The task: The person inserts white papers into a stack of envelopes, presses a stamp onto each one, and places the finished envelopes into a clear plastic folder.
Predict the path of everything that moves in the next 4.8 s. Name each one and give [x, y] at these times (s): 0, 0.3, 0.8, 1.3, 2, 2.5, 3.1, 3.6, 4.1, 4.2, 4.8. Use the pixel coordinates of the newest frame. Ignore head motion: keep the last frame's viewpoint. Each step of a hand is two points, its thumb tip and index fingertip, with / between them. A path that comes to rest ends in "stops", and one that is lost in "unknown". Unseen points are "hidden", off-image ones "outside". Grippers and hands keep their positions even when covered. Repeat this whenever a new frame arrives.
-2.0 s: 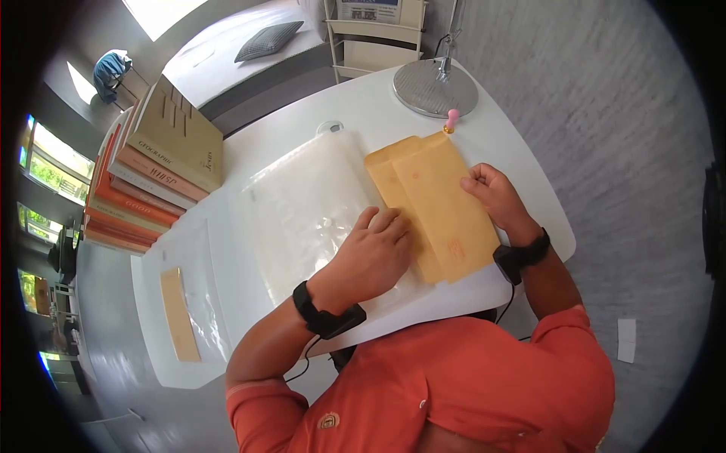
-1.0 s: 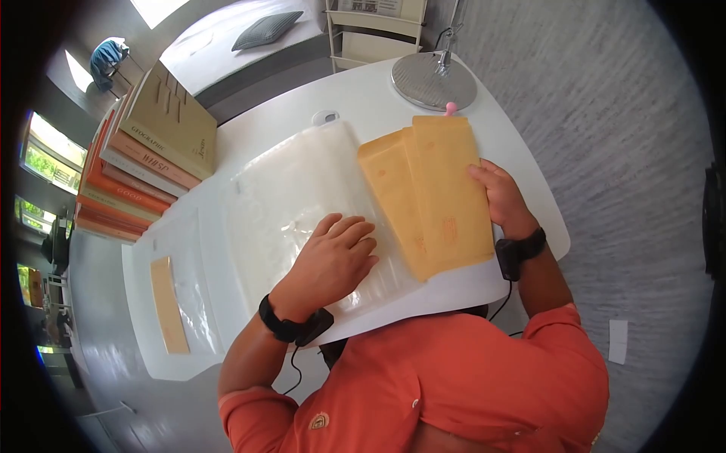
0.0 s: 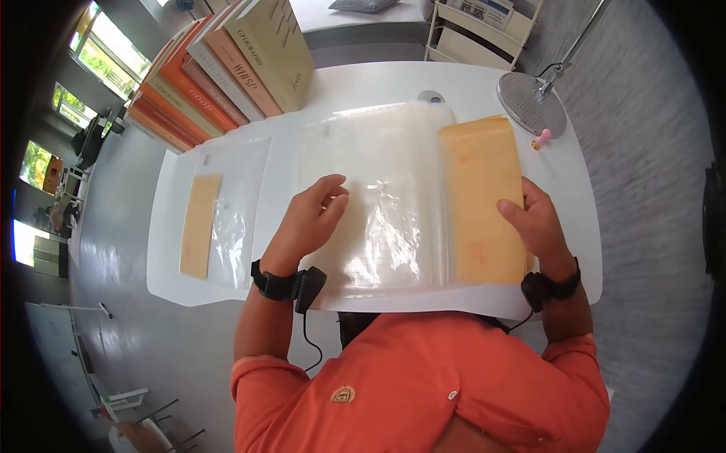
bunch of tan envelopes: [488, 200] [469, 207] [463, 215] [466, 214] [534, 173] [483, 203] [480, 201] [463, 176] [461, 163] [466, 177] [441, 211]
left hand: [340, 197]/[340, 179] [361, 203]/[363, 187] [374, 209]/[373, 183] [382, 222]/[386, 198] [440, 246]/[469, 238] [399, 235]/[424, 228] [390, 234]/[401, 236] [408, 228]/[417, 226] [417, 223]/[424, 218] [414, 223]/[421, 218] [421, 225]/[430, 215]
right hand: [503, 202]/[493, 183] [485, 207]/[474, 187] [476, 215]/[466, 196] [478, 214]/[470, 200] [558, 181]/[542, 157] [495, 203]/[489, 191] [492, 202]/[491, 189] [473, 172]/[481, 164] [477, 170]/[478, 160] [480, 164]/[479, 156] [446, 195]/[436, 190]

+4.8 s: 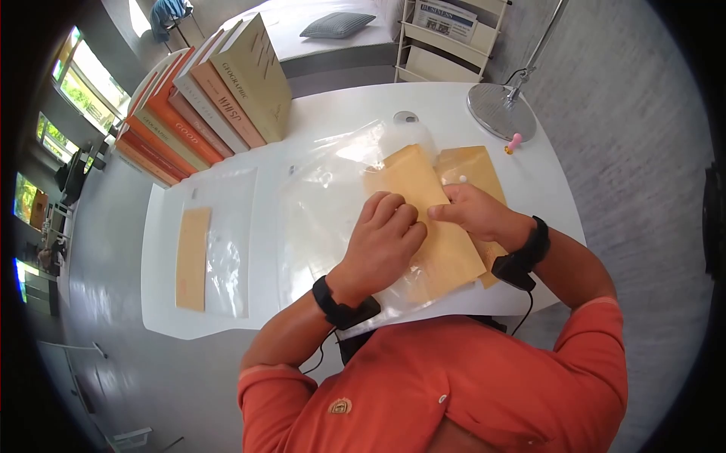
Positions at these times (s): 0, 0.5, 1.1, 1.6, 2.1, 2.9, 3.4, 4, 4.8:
bunch of tan envelopes: [427, 222] [377, 207] [343, 223] [327, 239] [300, 232] [218, 265] [189, 256] stops
clear grid-printed plastic folder: [361, 226] [350, 215] [358, 209] [354, 212] [344, 179] [260, 233] [218, 251] [219, 242] [219, 242]
bunch of tan envelopes: hidden hidden hidden hidden hidden hidden hidden [482, 213] [497, 210]
left hand: [410, 236]/[417, 226] [274, 236]/[270, 220] [295, 233]/[321, 214] [309, 253]/[322, 227] [275, 258]/[284, 218] [188, 263]/[189, 243] [166, 241]/[168, 233] [280, 248]/[285, 237] [426, 176]/[429, 159]
right hand: [429, 207]/[419, 203] [392, 206]/[376, 198] [384, 236]/[372, 226] [379, 245]/[379, 248] [482, 153]/[441, 151] [441, 220]/[436, 214] [508, 222]/[506, 217] [489, 215]/[509, 191] [511, 199]/[510, 198]

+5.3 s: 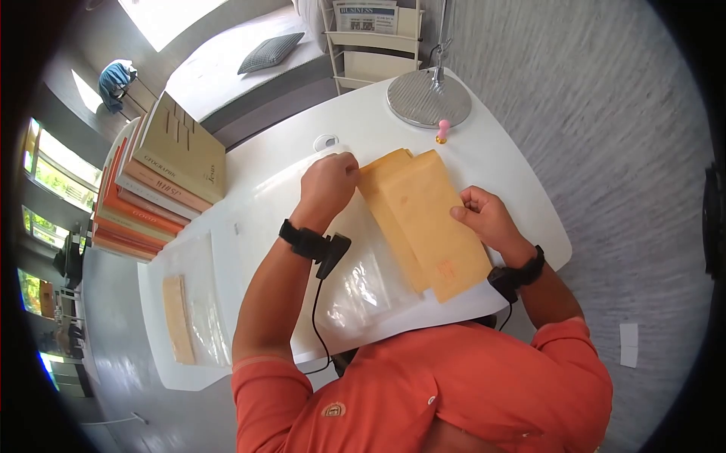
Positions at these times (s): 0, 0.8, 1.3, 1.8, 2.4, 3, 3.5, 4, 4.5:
bunch of tan envelopes: [437, 224] [515, 181] [507, 181] [387, 217] [335, 236] [355, 216] [355, 219] [320, 303] [255, 309]
clear plastic snap folder: [323, 255] [323, 255] [323, 255] [323, 255] [315, 262] [310, 264] [305, 274] [306, 279] [310, 276]
left hand: [354, 172]/[351, 170] [283, 258]/[283, 240] [255, 285]/[255, 269] [274, 278]/[287, 261] [320, 249]/[339, 231] [302, 263]/[314, 256] [293, 267]/[303, 263] [297, 268]/[293, 245] [249, 311]/[259, 291]
right hand: [452, 210]/[450, 208] [534, 191]/[532, 174] [510, 199]/[507, 181] [405, 208]/[394, 188] [351, 211]/[340, 201] [368, 200]/[364, 188] [368, 203]/[365, 191] [326, 267]/[320, 261] [290, 293]/[283, 280]

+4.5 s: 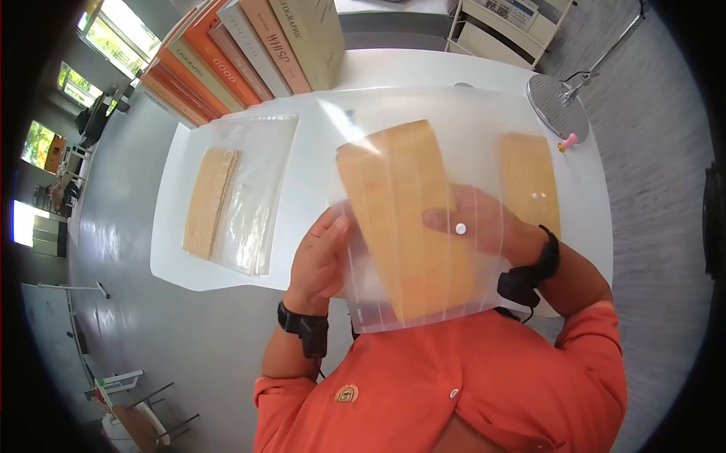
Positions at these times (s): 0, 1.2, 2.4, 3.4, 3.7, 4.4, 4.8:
bunch of tan envelopes: [406, 220] [349, 211] [201, 200] [213, 198] stops
clear plastic snap folder: [414, 210] [424, 163] [243, 196] [244, 187] stops
bunch of tan envelopes: hidden hidden [523, 186] [536, 208] [533, 204] [600, 195] [598, 222]
left hand: [344, 220]/[363, 201] [314, 224]/[327, 189] [182, 182]/[187, 173] [238, 203]/[245, 191] [280, 204]/[288, 193] [424, 164]/[434, 155] [405, 200]/[413, 188]
right hand: [426, 218]/[406, 200] [547, 185]/[514, 174] [496, 257]/[493, 246] [555, 214]/[556, 209] [549, 209]/[547, 205] [616, 220]/[611, 201] [618, 240]/[612, 229]

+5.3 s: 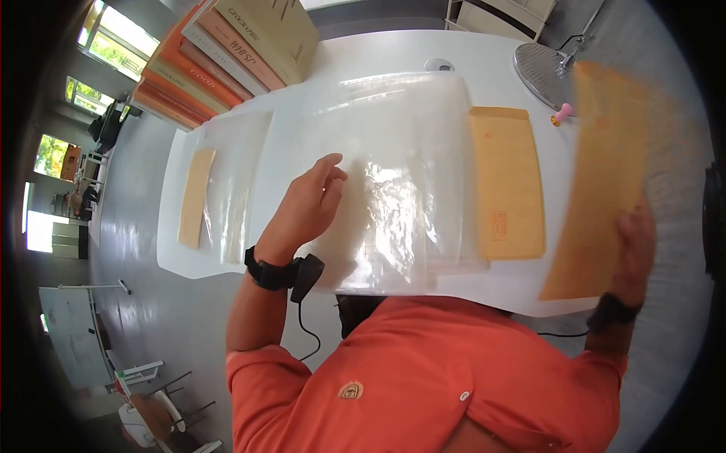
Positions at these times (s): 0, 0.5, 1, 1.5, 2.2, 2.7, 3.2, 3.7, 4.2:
bunch of tan envelopes: [601, 183] [409, 205] [405, 184] [451, 163] [437, 173] [418, 192] [355, 199] [320, 189] [304, 189]
clear grid-printed plastic folder: [386, 183] [386, 183] [386, 183] [357, 188] [343, 211] [357, 208] [329, 192] [359, 150] [357, 143]
left hand: [335, 183]/[338, 159] [350, 188]/[359, 161] [412, 209]/[432, 181] [349, 189]/[381, 179] [340, 215]/[364, 205] [354, 194]/[368, 193] [242, 201]/[246, 185] [269, 222]/[291, 198] [268, 213]/[289, 186]
right hand: [622, 212]/[612, 179] [434, 206]/[415, 187] [455, 191]/[431, 162] [465, 175]/[457, 156] [452, 190]/[449, 174] [431, 194]/[430, 191] [378, 200]/[362, 193] [369, 238]/[374, 218] [357, 231]/[357, 221]

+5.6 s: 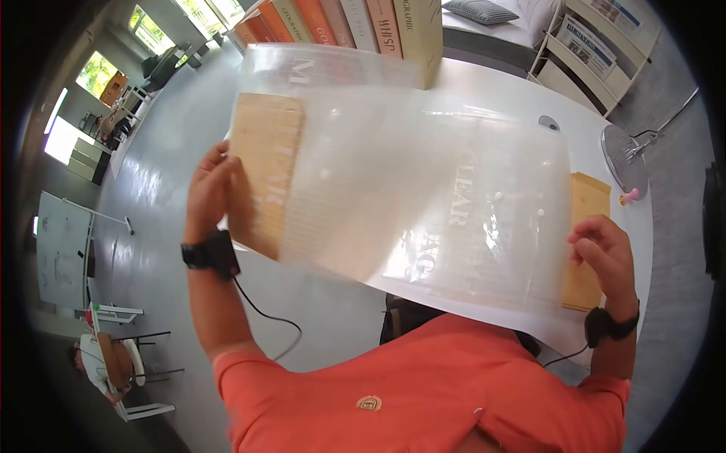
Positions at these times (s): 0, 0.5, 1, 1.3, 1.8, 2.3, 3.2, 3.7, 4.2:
bunch of tan envelopes: [263, 172] [264, 160] [282, 163] stops
clear grid-printed plastic folder: [329, 164] [311, 167] [341, 165] stops
bunch of tan envelopes: [588, 232] [588, 232] [588, 232] [588, 246] [602, 251] [604, 250] [610, 244] [630, 258] [644, 282]
left hand: [234, 158]/[240, 140] [245, 142]/[251, 138] [254, 129]/[260, 122] [303, 150]/[314, 141] [547, 275]/[571, 265] [572, 263]/[577, 252] [579, 278]/[585, 256] [520, 262]/[537, 246] [431, 204]/[436, 189]
right hand: [577, 247]/[573, 235] [624, 286]/[624, 280] [605, 264]/[616, 265] [593, 256]/[598, 253] [611, 260]/[608, 253] [613, 261]/[610, 256] [615, 264]/[621, 251] [637, 267]/[625, 250] [660, 300]/[658, 289]

